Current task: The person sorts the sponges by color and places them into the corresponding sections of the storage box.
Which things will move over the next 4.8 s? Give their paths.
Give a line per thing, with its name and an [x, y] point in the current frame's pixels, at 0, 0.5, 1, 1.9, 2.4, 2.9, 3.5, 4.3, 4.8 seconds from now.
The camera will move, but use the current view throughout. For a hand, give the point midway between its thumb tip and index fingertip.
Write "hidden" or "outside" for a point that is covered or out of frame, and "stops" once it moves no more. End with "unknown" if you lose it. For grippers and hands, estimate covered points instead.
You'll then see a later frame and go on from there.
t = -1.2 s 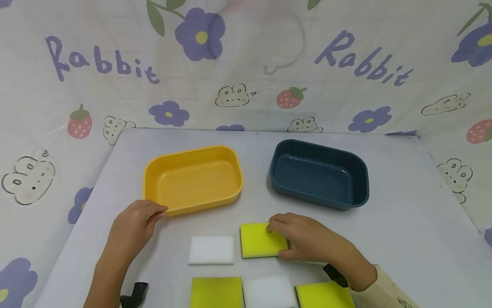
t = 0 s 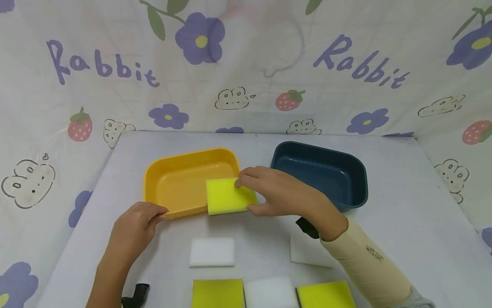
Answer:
bright yellow sponge: [231, 196] [211, 187] [200, 187] [185, 195] [181, 197] stops
right hand: [248, 194] [228, 185] [217, 184] [203, 191] [199, 194] [198, 196] [196, 197] [193, 188] [198, 196]

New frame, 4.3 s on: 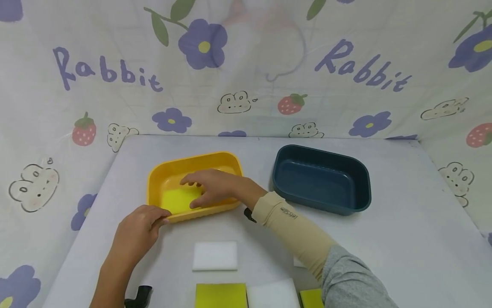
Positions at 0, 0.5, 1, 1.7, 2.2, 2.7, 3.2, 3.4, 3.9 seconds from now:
darker yellow sponge: [221, 297] [221, 297] [221, 297] [221, 297] [221, 297] [214, 299] [211, 301] stops
right hand: [196, 192] [201, 199] [206, 225] [228, 274] [231, 283] [225, 285] [225, 289] [224, 292] [222, 294]

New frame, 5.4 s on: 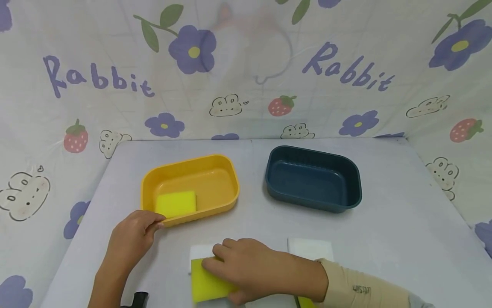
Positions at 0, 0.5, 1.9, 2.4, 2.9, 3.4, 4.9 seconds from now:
darker yellow sponge: [213, 281] [216, 247] [213, 202] [210, 195] [211, 189] [209, 189] [209, 196]
right hand: [225, 268] [230, 236] [224, 196] [222, 189] [222, 185] [219, 184] [218, 191]

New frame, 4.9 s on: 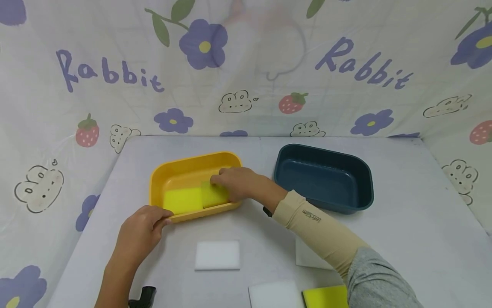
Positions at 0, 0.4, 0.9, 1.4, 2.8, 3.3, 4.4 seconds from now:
right hand: [226, 189] [225, 189] [226, 191] [224, 189] [254, 201] [272, 214] [302, 254]

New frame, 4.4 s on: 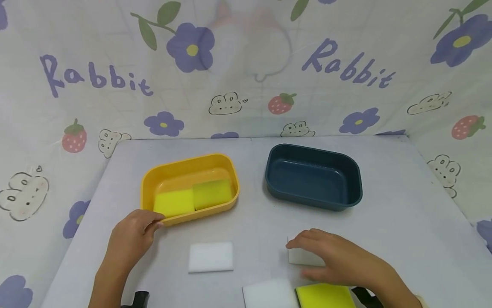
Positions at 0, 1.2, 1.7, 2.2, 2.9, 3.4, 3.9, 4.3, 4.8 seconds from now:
bright yellow sponge: [325, 297] [325, 297] [325, 297] [324, 299] [323, 299] [321, 297] [319, 291] [321, 274] [318, 247]
right hand: [293, 252] [310, 281] [315, 286] [316, 290] [313, 289] [313, 287] [310, 281] [315, 264] [313, 240]

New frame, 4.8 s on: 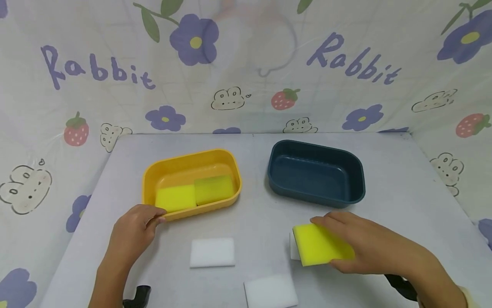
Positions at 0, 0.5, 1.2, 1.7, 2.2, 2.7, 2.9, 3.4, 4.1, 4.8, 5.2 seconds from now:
bright yellow sponge: [323, 244] [312, 221] [286, 194] [268, 182] [246, 172] [238, 171] [234, 168] [222, 165] [213, 167] stops
right hand: [316, 237] [306, 215] [284, 190] [269, 179] [249, 171] [242, 168] [239, 166] [227, 163] [219, 165] stops

